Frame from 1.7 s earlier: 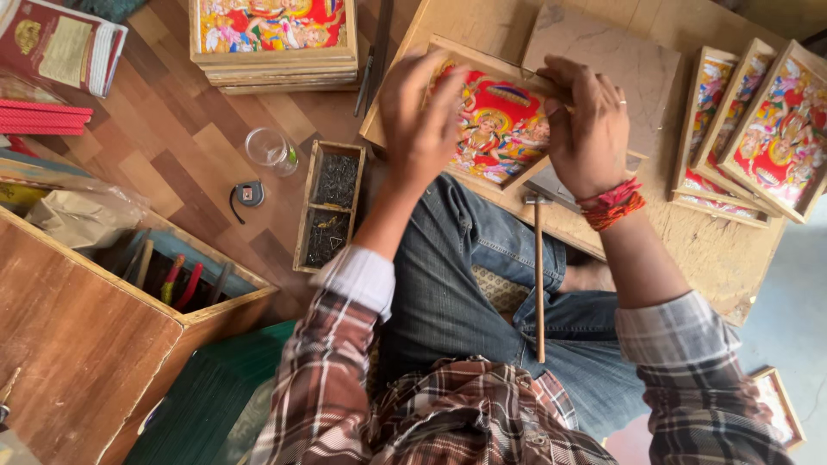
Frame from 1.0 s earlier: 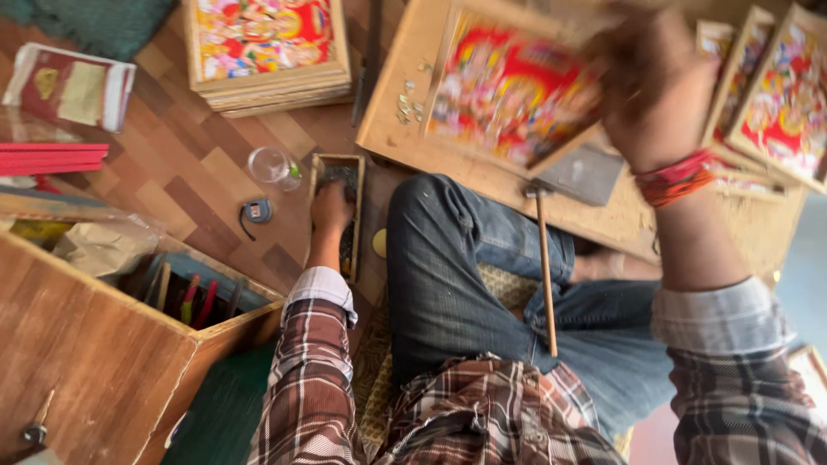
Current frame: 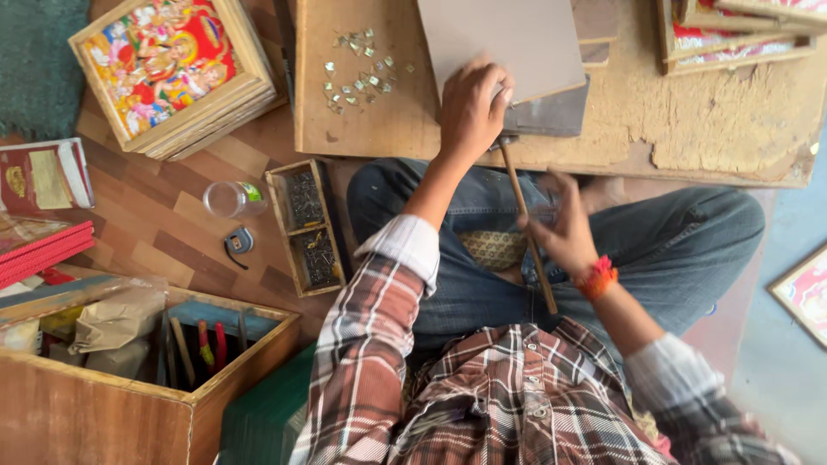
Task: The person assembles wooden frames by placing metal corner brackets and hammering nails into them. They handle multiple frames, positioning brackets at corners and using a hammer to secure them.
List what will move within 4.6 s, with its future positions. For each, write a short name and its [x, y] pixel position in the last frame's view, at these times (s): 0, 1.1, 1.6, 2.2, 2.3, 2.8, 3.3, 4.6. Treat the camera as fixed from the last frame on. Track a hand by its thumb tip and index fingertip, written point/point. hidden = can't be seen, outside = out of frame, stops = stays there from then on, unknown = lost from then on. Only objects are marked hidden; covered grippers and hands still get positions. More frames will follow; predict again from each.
wooden-handled hammer: [526, 220] [628, 157] [563, 147] [530, 208] [526, 211] [528, 221] stops
wood-framed deity picture: [501, 45] [523, 55] [514, 49] [507, 53] [506, 47] [590, 27] outside outside
wood-framed deity picture: [162, 62] [162, 62] [162, 62] [162, 62] [162, 62] [162, 62] [172, 80] [379, 82]
left hand: [506, 93]/[501, 89] [497, 99]/[506, 78] [488, 99]/[508, 63] [464, 94]/[438, 56] [460, 98]/[424, 63] [489, 69]/[472, 14] [218, 106]/[197, 72] [461, 103]/[444, 89]
right hand: [528, 216]/[547, 174] [591, 206]/[602, 171] [582, 219]/[580, 182] [539, 258]/[540, 223] [533, 239]/[534, 208] [591, 102]/[599, 96] [613, 81]/[615, 75] [404, 25]/[408, 10]

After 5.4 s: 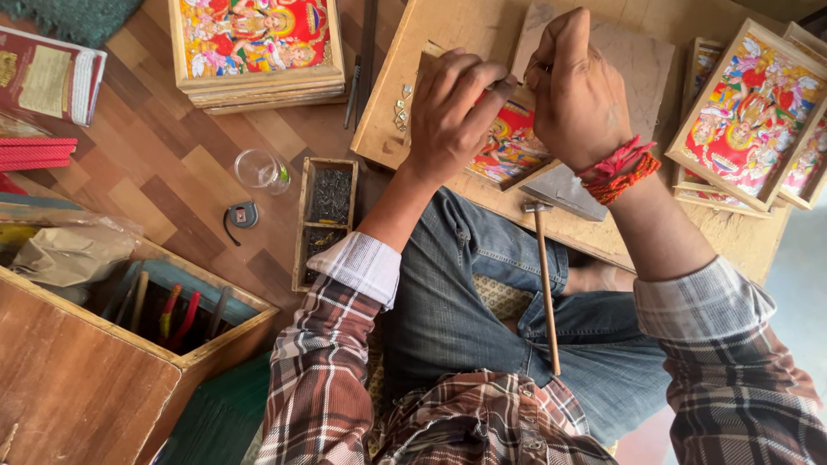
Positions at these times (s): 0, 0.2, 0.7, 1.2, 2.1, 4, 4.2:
wood-framed deity picture: [498, 129] [495, 131] [495, 129] [487, 130] [492, 132] [597, 105] [603, 113]
left hand: [502, 91]/[508, 79] [501, 93]/[507, 79] [505, 92]/[497, 91] [506, 94]/[500, 86] [492, 85]/[504, 71] [500, 136]/[510, 119] [527, 141]/[539, 126]
right hand: [541, 71]/[558, 43] [543, 69]/[565, 41] [546, 63]/[577, 32] [535, 68]/[555, 64] [544, 121]/[588, 33] [563, 187]/[562, 170] [551, 211]/[558, 186]

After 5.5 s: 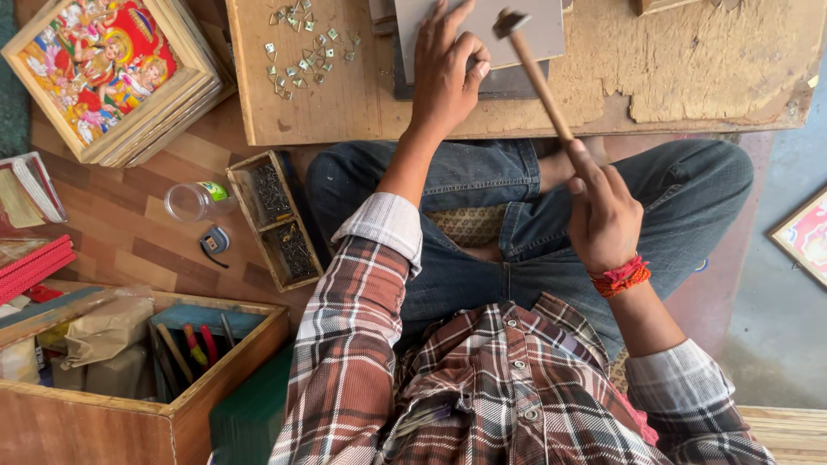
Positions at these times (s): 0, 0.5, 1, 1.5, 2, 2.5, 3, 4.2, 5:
wooden-handled hammer: [548, 103] [535, 120] [593, 137] [506, 184] [512, 196] stops
wood-framed deity picture: [491, 26] [490, 28] [487, 32] [478, 10] outside outside stops
wood-framed deity picture: [101, 67] [101, 67] [101, 67] [101, 67] [101, 67] [101, 67] [98, 74] [333, 79] [344, 84]
left hand: [484, 61]/[476, 60] [465, 58]/[477, 20] [471, 60]/[482, 14] [429, 65]/[418, 18] [528, 87]/outside [262, 82]/[230, 58] [153, 120]/[102, 80] [414, 95]/[393, 102] [268, 64]/[250, 33]
right hand: [576, 176]/[574, 142] [573, 184]/[572, 152] [585, 187]/[585, 160] [528, 205]/[530, 177] [565, 58]/[590, 29] outside [366, 57]/[343, 50] outside outside

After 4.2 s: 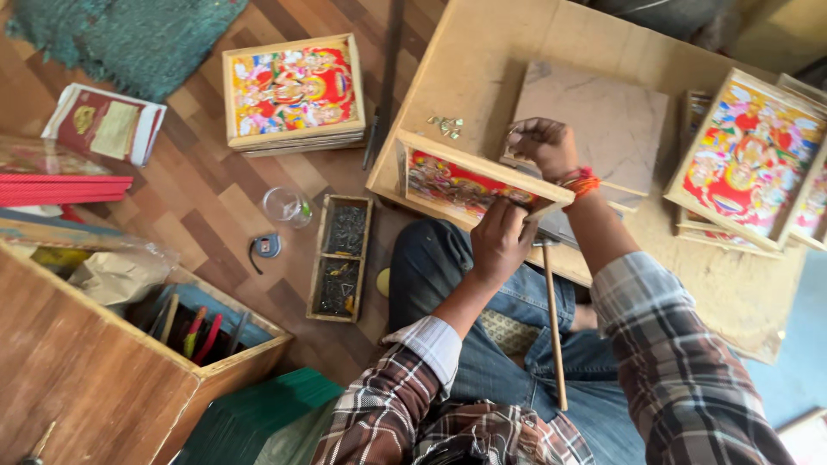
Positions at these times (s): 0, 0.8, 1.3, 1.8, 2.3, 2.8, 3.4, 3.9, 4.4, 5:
wooden-handled hammer: [554, 320] [554, 320] [554, 320] [554, 320] [554, 320] [556, 315] [571, 215] [575, 215] [523, 130] [622, 150]
wood-framed deity picture: [478, 181] [510, 188] [496, 190] [492, 191] [494, 192] [513, 197] [512, 198] [512, 199] [471, 194] [570, 167]
small metal hanger bracket: hidden [530, 144] [510, 144] [505, 139] [508, 149] [511, 160] [510, 165] [509, 166] hidden hidden
left hand: [534, 216]/[521, 213] [485, 156]/[500, 138] [492, 151]/[494, 150] [491, 147]/[493, 142] [500, 145]/[506, 131] [488, 181]/[511, 165] [486, 176]/[512, 172] [487, 179]/[512, 174] [427, 181]/[425, 168] [358, 234]/[360, 222]
right hand: [508, 134]/[506, 126] [540, 143]/[535, 133] [530, 140]/[525, 139] [526, 152]/[521, 150] [526, 180]/[525, 129] [547, 316]/[569, 290] [579, 244]/[579, 207] [586, 251]/[585, 210] [508, 202]/[515, 168] [610, 205]/[612, 189]

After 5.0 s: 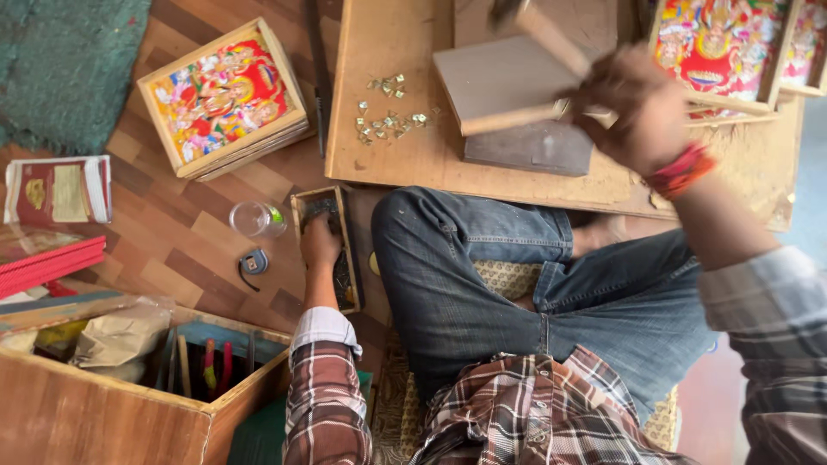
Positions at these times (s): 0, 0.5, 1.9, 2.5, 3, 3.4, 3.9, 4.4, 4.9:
wooden-handled hammer: [562, 52] [553, 113] [610, 181] [603, 165] [596, 185] [591, 178] [619, 193] [552, 251] [558, 252]
wood-framed deity picture: [517, 88] [523, 96] [530, 116] [526, 109] [526, 116] [524, 118] [525, 120] [525, 119] [558, 80]
left hand: [335, 222]/[333, 209] [337, 220]/[335, 217] [533, 145]/[529, 141] [531, 149]/[525, 144] [514, 148]/[529, 127] [513, 147]/[529, 126] [514, 144]/[532, 124] [529, 147]/[530, 118] [544, 134]/[521, 94]
right hand: [568, 117]/[565, 98] [533, 164]/[545, 139] [611, 224]/[612, 195] [602, 215]/[602, 184] [589, 223]/[592, 196] [586, 228]/[588, 197] [607, 224]/[611, 207] [545, 270]/[541, 240] [570, 162]/[593, 119]

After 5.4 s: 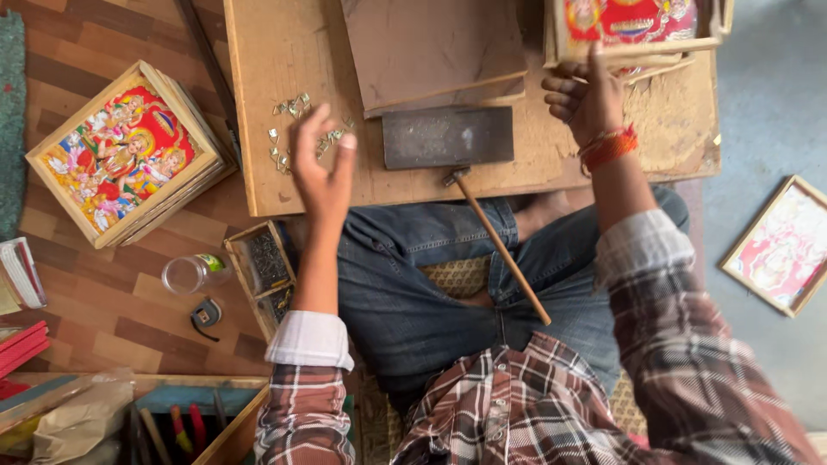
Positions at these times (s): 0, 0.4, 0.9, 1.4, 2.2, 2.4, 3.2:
wood-framed deity picture: [633, 19] [620, 5] hidden hidden [540, 14] [540, 14] hidden
wood-framed deity picture: [123, 152] [117, 157] [135, 172] [209, 173] [339, 162] [339, 158] [344, 157]
small metal hanger bracket: hidden hidden hidden hidden [321, 107] [316, 106] [297, 114]
left hand: [350, 135]/[325, 105] [196, 162]/[155, 131] [189, 176]/[169, 153] [297, 152]/[274, 165] [293, 158]/[278, 138] [275, 145]/[268, 131] [291, 145]/[276, 134]
right hand: [594, 45]/[570, 62] [627, 28]/[616, 29] [394, 133]/[392, 120] [362, 128]/[358, 124] [327, 103]/[324, 97] [324, 99]/[321, 92] [311, 102]/[315, 99]

